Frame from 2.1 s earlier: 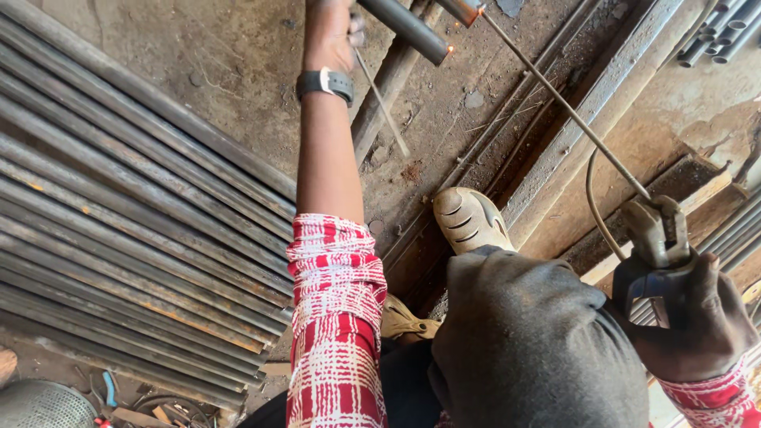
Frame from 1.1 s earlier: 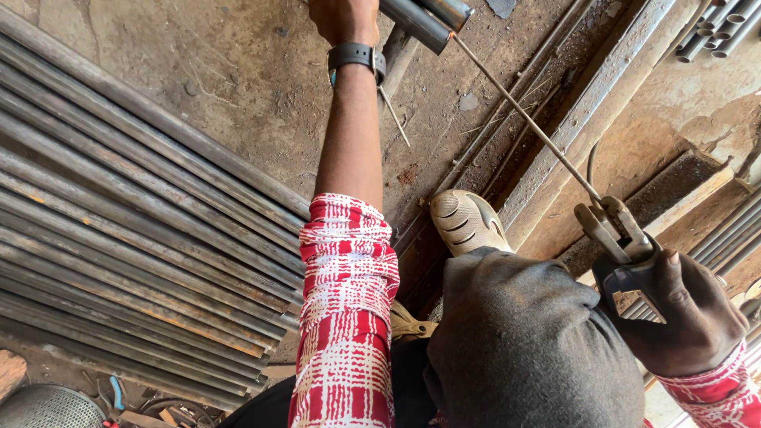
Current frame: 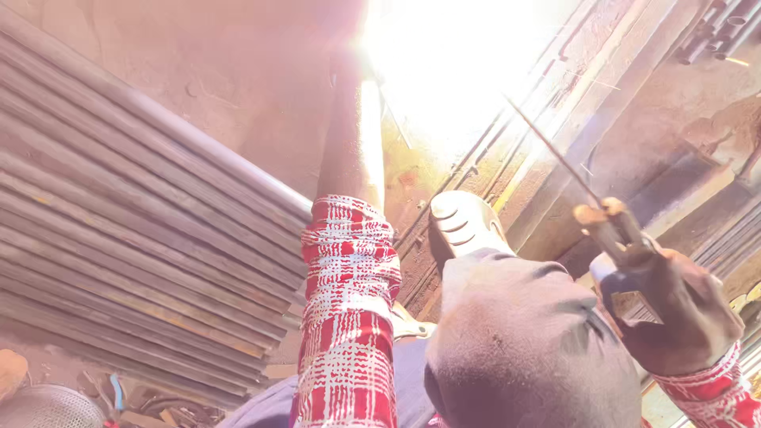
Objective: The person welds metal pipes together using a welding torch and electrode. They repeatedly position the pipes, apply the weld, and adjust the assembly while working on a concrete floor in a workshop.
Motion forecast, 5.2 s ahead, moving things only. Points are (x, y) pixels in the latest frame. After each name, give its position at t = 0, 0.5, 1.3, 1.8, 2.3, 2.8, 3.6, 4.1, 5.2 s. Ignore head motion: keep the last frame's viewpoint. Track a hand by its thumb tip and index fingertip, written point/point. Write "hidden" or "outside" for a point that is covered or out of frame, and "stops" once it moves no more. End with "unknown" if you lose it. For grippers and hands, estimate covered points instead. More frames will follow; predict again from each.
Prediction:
blue-handled welding electrode holder: (630, 262) (604, 119) (556, 92) (556, 92) (556, 92) (556, 92) (556, 92) (556, 92) (558, 79)
thin metal rod: hidden hidden (211, 271) (269, 215) (290, 69) (305, 43) (377, 146) (397, 141) (399, 109)
gray steel pipe: (155, 113) (155, 113) (288, 190) (320, 147) (326, 105) (350, 78) (368, 58) (359, 59) (359, 52)
small metal disc: hidden hidden hidden (389, 201) (418, 161) (413, 115) (410, 88) (406, 90) (398, 69)
right hand: (601, 289)/(672, 246) (580, 120)/(629, 87) (380, 236)/(370, 224) (388, 201)/(393, 199) (412, 168)/(414, 153) (403, 126)/(411, 108) (414, 84)/(419, 70) (405, 81)/(413, 67) (541, 68)/(573, 54)

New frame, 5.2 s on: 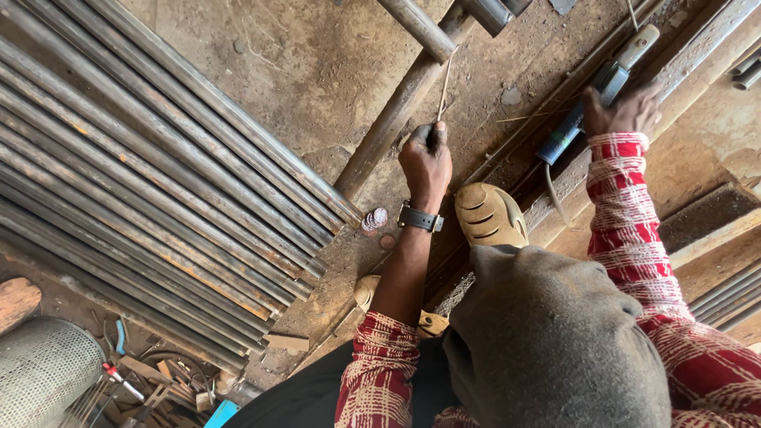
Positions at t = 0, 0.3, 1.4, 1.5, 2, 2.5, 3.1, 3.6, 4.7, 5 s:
blue-handled welding electrode holder: (598, 95) (609, 105) (648, 257) (647, 254) (640, 255) (639, 256) (645, 255) (657, 259) (636, 271) (633, 272)
thin metal rod: (444, 95) (445, 92) (450, 93) (450, 93) (452, 102) (452, 95) (452, 88) hidden (415, 121) (416, 126)
gray steel pipe: (419, 25) (419, 25) (419, 25) (419, 25) (419, 25) (419, 25) (419, 25) (419, 25) (441, 32) (445, 32)
left hand: (440, 123)/(443, 139) (444, 121)/(448, 138) (449, 119)/(457, 130) (450, 119)/(457, 130) (452, 121)/(456, 129) (451, 123)/(456, 140) (450, 119)/(454, 129) (445, 96)/(447, 124) outside outside
right hand: (589, 77)/(624, 68) (635, 85)/(629, 96) (629, 288)/(693, 240) (628, 286)/(689, 239) (613, 299)/(686, 234) (612, 306)/(688, 235) (616, 294)/(696, 238) (627, 286)/(712, 244) (617, 307)/(675, 256) (617, 306)/(669, 254)

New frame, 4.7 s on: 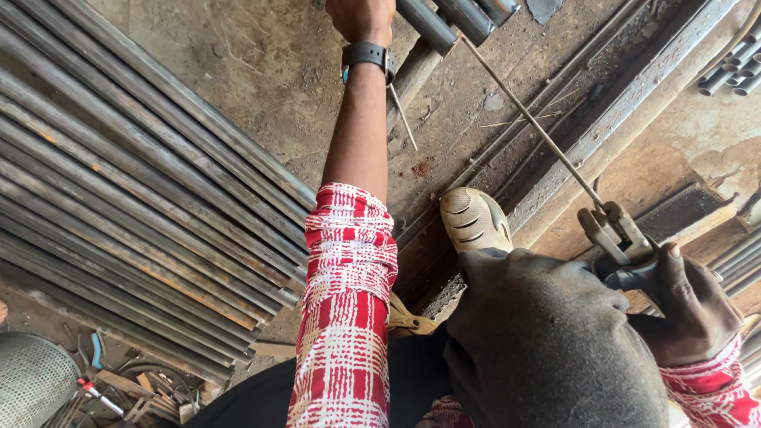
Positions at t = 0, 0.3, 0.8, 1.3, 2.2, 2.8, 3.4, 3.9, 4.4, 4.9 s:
blue-handled welding electrode holder: (630, 259) (627, 260) (628, 260) (626, 256) (708, 237) (579, 111) (584, 94) stops
thin metal rod: (402, 115) (403, 120) (404, 122) (410, 137) (403, 113) (237, 165) (233, 158) (275, 205) (343, 60) (317, 28)
gray steel pipe: (424, 23) (428, 23) hidden hidden (430, 17) (444, 26) stops
steel pipe with rusty tip: (196, 101) (196, 101) (196, 101) (196, 101) (196, 101) (249, 170) (287, 183) (317, 161) (376, 105) (369, 71)
small rusty metal disc: hidden hidden hidden hidden hidden hidden hidden (409, 188) (425, 164) (437, 137)
left hand: outside outside outside outside outside (214, 95)/(216, 106) (272, 157)/(240, 152) (326, 141)/(290, 143) (362, 63)/(344, 76) (353, 25)/(331, 32)
right hand: (612, 297)/(670, 242) (612, 296)/(664, 240) (612, 296)/(663, 245) (607, 298)/(666, 238) (630, 255)/(736, 215) (591, 91)/(590, 86) (378, 223)/(359, 216) (403, 197)/(398, 181) (429, 172)/(427, 153) (429, 142)/(432, 123)

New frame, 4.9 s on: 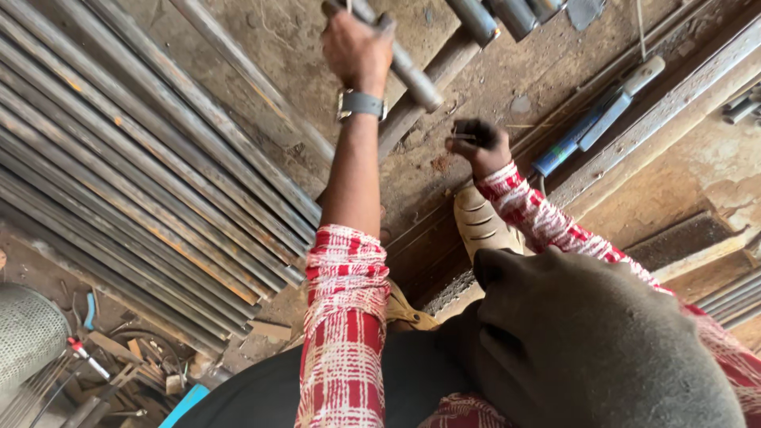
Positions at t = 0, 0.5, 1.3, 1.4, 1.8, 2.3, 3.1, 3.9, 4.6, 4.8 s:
blue-handled welding electrode holder: (598, 117) (598, 117) (598, 117) (598, 117) (598, 117) (598, 117) (598, 117) (598, 117) (717, 218) (732, 264)
thin metal rod: (350, 7) (374, 62) (410, 140) (417, 136) (443, 122) (449, 135) (447, 129) (450, 119) (457, 116) (459, 117)
steel pipe with rusty tip: (398, 59) (422, 51) (428, 41) (429, 40) (434, 38) (435, 42) stops
small rusty metal disc: (457, 137) (458, 93) (462, 82) (463, 80) (467, 77) (501, 92) (468, 80) stops
left hand: (387, 10)/(363, 13) (405, 4)/(376, 7) (421, 154)/(420, 156) (432, 161)/(431, 162) (438, 140)/(438, 148) (439, 152)/(433, 164) (439, 147)/(438, 154) (444, 140)/(447, 150) (452, 142)/(454, 157) (454, 142)/(457, 159)
right hand: (449, 141)/(453, 122) (449, 100)/(462, 82) (454, 90)/(466, 77) (455, 86)/(468, 73) (464, 81)/(475, 72) (514, 95)/(518, 92) (456, 89)/(472, 70) (541, 81)/(582, 58) (659, 258)/(727, 221) (652, 281)/(718, 244)

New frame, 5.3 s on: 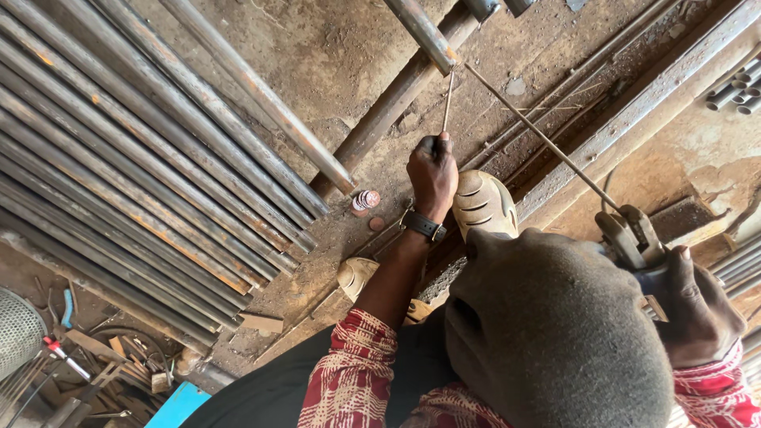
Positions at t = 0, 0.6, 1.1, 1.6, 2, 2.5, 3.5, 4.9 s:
thin metal rod: (447, 107) (447, 106) (449, 107) (449, 117) (449, 108) (450, 113) (401, 21) (403, 47)
left hand: (443, 133)/(449, 148) (444, 132)/(452, 148) (445, 132)/(453, 148) (446, 133)/(451, 147) (445, 138)/(448, 150) (447, 133)/(449, 152) (423, 31)/(418, 41) (418, 82)/(417, 92)
right hand: (630, 290)/(685, 250) (628, 287)/(678, 248) (631, 280)/(676, 245) (630, 283)/(675, 245) (621, 287)/(676, 243) (625, 280)/(679, 238) (642, 277)/(692, 248) (645, 269)/(697, 241)

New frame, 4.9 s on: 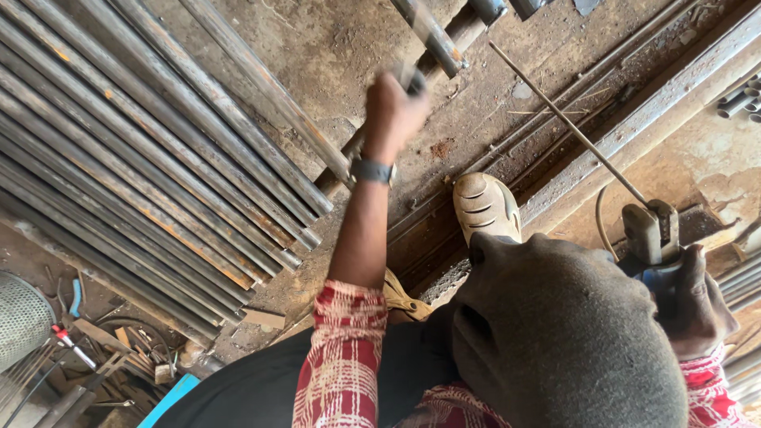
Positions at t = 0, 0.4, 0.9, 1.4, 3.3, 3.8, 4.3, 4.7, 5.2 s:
blue-handled welding electrode holder: (656, 264) (654, 263) (647, 266) (645, 267) (598, 90) (588, 94) stops
thin metal rod: (410, 48) (403, 131) (424, 128) (420, 127) hidden hidden hidden (297, 148) hidden
steel pipe with rusty tip: (429, 33) (436, 32) (454, 31) (457, 33) hidden hidden hidden hidden (497, 15)
rust-streaked steel pipe: (274, 90) (274, 90) (274, 90) (274, 90) (274, 90) (274, 90) (274, 90) (269, 155) (431, 49)
left hand: (424, 84)/(423, 94) outside outside outside unknown
right hand: (649, 277)/(701, 250) (654, 280)/(695, 253) (651, 280)/(687, 254) (646, 278)/(686, 252) (614, 76)/(621, 77) (500, 134)/(516, 117) (369, 216)/(360, 208) (394, 202)/(389, 184) (454, 141)/(448, 142)

